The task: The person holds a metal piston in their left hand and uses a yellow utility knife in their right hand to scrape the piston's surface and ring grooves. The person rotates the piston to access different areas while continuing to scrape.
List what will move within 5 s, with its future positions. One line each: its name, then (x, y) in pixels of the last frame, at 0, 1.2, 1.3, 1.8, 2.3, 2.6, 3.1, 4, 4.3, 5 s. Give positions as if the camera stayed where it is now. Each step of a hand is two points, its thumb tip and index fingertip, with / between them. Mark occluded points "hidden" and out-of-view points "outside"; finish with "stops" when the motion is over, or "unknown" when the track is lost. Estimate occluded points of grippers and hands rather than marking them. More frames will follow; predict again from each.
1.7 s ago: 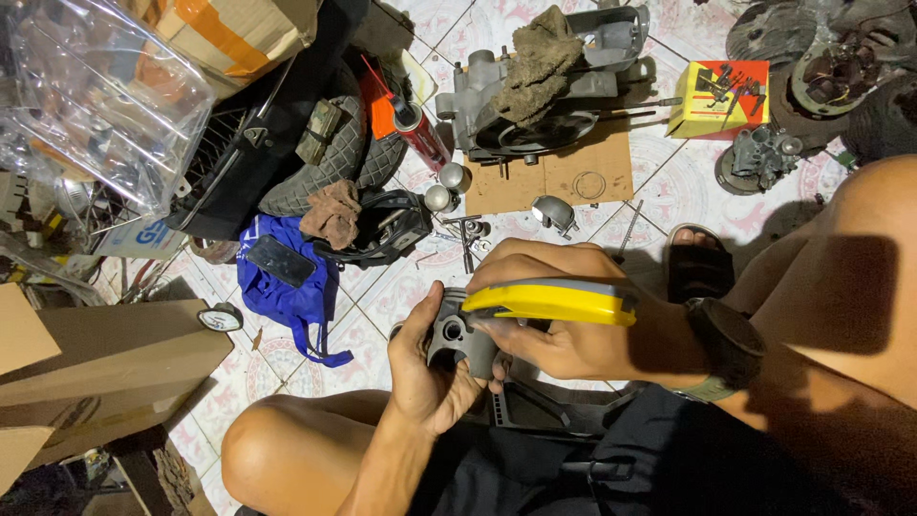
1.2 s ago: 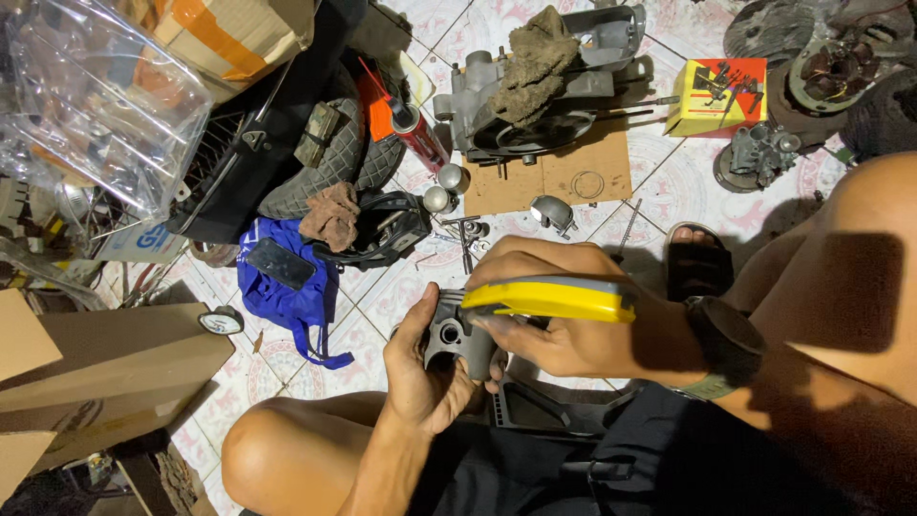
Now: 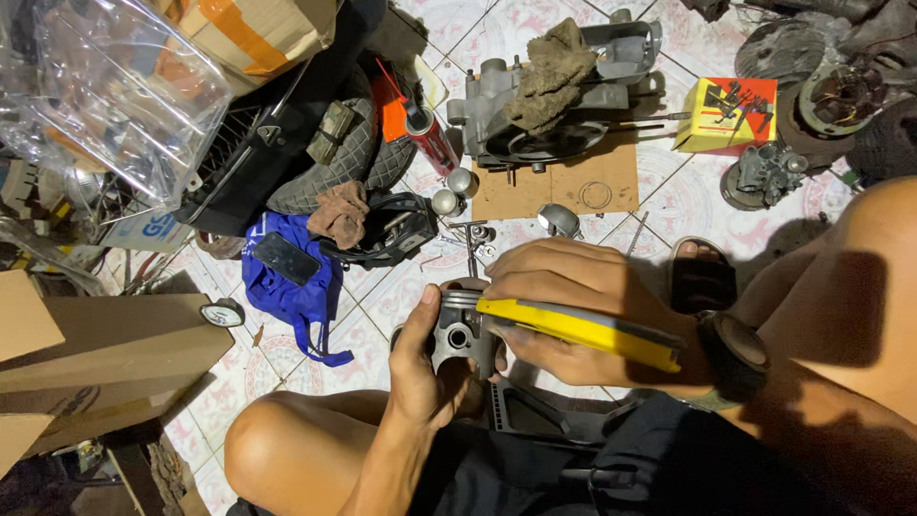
yellow utility knife: (579, 328) (572, 355) (578, 344) (569, 320) (574, 294) (569, 288) (567, 283) (579, 300) (576, 313) (579, 315)
right hand: (501, 335)/(488, 307) (494, 351)/(485, 320) (503, 349)/(488, 316) (497, 331)/(478, 304) (495, 315)/(496, 293) (496, 304)/(500, 291) (493, 303)/(498, 287) (495, 319)/(488, 296) (490, 334)/(482, 302) (494, 332)/(484, 298)

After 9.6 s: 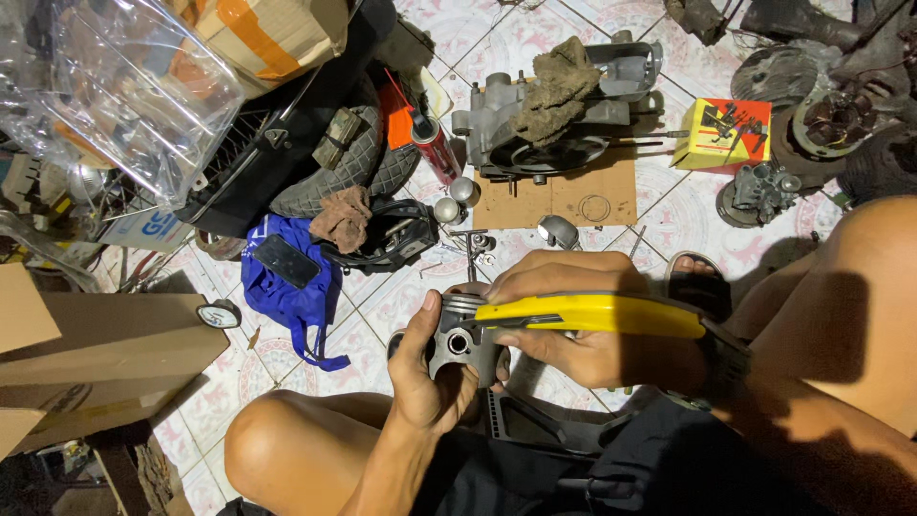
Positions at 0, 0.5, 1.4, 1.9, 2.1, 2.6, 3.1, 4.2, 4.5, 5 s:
yellow utility knife: (590, 312) (589, 323) (597, 320) (608, 328) (605, 332) (649, 286) (590, 346) (583, 334) (582, 332) (585, 318)
left hand: (435, 304)/(488, 303) (436, 296)/(501, 300) (432, 301)/(480, 278) (436, 309)/(480, 280) (437, 309)/(481, 284) (473, 366)/(470, 298) (432, 325)/(486, 305) (423, 316)/(464, 292) stops
right hand: (503, 347)/(493, 309) (507, 334)/(497, 302) (505, 345)/(498, 321) (518, 354)/(507, 333) (524, 358)/(506, 339) (537, 325)/(538, 287) (507, 382)/(491, 349) (494, 353)/(486, 319) (492, 356)/(488, 325) (492, 343)/(485, 307)

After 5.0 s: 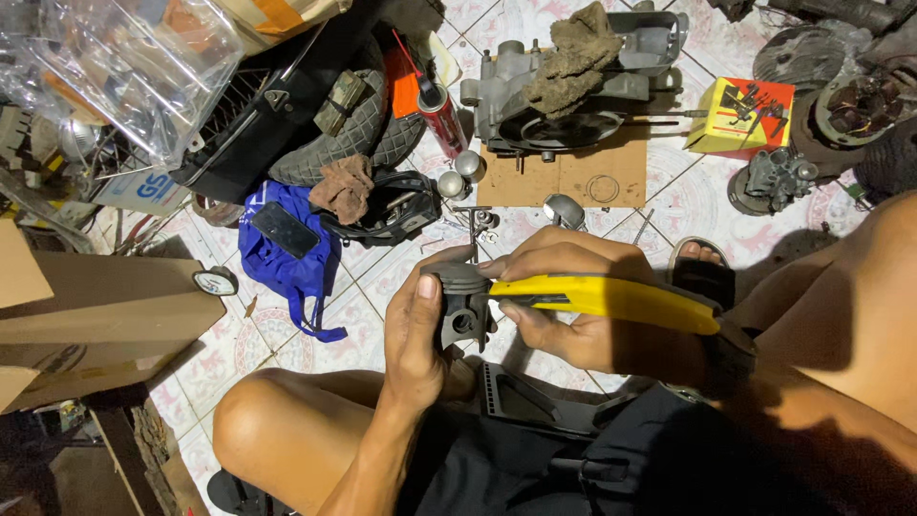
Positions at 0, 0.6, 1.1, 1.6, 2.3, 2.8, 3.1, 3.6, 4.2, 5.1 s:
yellow utility knife: (605, 297) (605, 305) (600, 309) (606, 310) (607, 313) (603, 313) (606, 315) (609, 303) (607, 305) (616, 302)
right hand: (504, 319)/(499, 280) (511, 315)/(498, 281) (506, 320)/(499, 281) (511, 321)/(505, 291) (512, 334)/(503, 299) (509, 330)/(496, 295) (502, 339)/(504, 312) (513, 310)/(514, 291) (504, 317)/(512, 296) (510, 312)/(515, 289)

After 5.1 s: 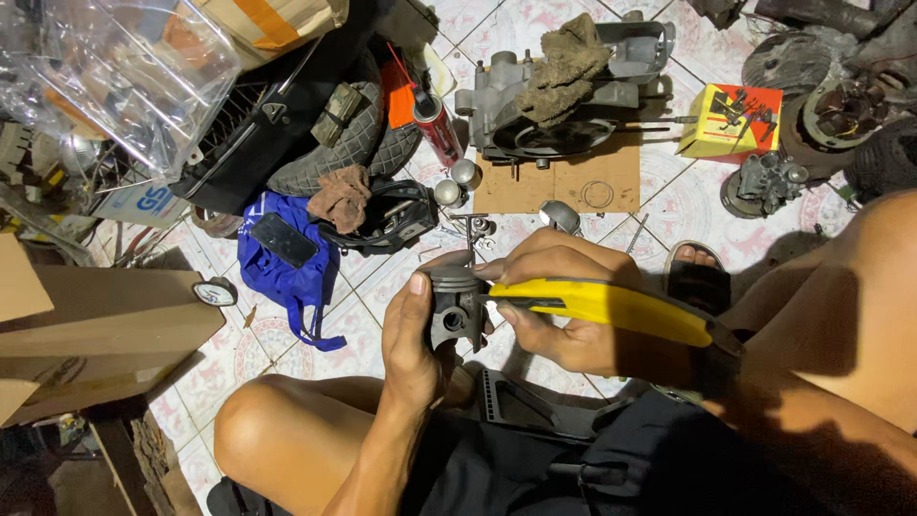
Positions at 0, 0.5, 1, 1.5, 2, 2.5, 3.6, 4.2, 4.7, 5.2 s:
yellow utility knife: (602, 304) (589, 308) (588, 313) (590, 323) (593, 287) (578, 296) (584, 296) (588, 307) stops
left hand: (419, 290)/(462, 264) (421, 285)/(466, 263) (423, 284)/(469, 262) (420, 284)/(467, 266) (426, 270)/(492, 263) (436, 268)/(497, 284) (438, 273)/(489, 279) (436, 277)/(482, 272) stops
right hand: (500, 316)/(505, 294) (498, 313)/(501, 292) (495, 326)/(496, 303) (494, 334)/(494, 311) (504, 295)/(507, 275) (497, 297)/(490, 280) (507, 303)/(497, 285) (507, 311)/(503, 294) (507, 310)/(508, 292) (507, 320)/(505, 308)

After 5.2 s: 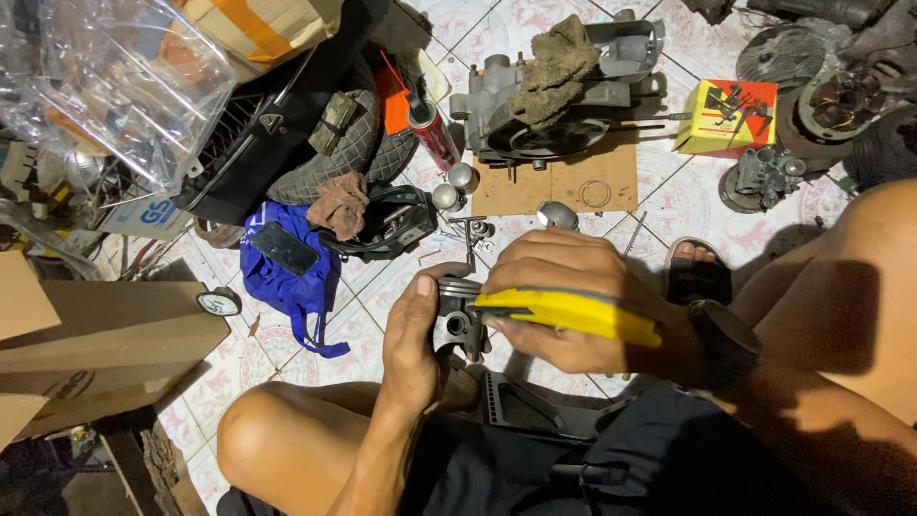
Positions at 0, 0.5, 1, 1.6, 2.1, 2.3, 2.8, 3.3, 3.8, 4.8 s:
yellow utility knife: (569, 311) (578, 315) (578, 312) (579, 309) (584, 320) (587, 326) (616, 280) (626, 294) (585, 314) (588, 270)
left hand: (427, 285)/(470, 278) (420, 288)/(467, 276) (421, 287)/(474, 272) (424, 288)/(473, 271) (429, 295)/(480, 279) (427, 292)/(480, 277) (419, 297)/(476, 265) (415, 302)/(476, 265) (422, 289)/(468, 262) (435, 278)/(502, 293)
right hand: (491, 324)/(490, 313) (491, 332)/(485, 310) (489, 334)/(486, 315) (492, 332)/(485, 310) (491, 338)/(486, 322) (492, 352)/(485, 329) (513, 338)/(499, 308) (515, 345)/(505, 306) (499, 339)/(485, 308) (500, 292)/(501, 269)

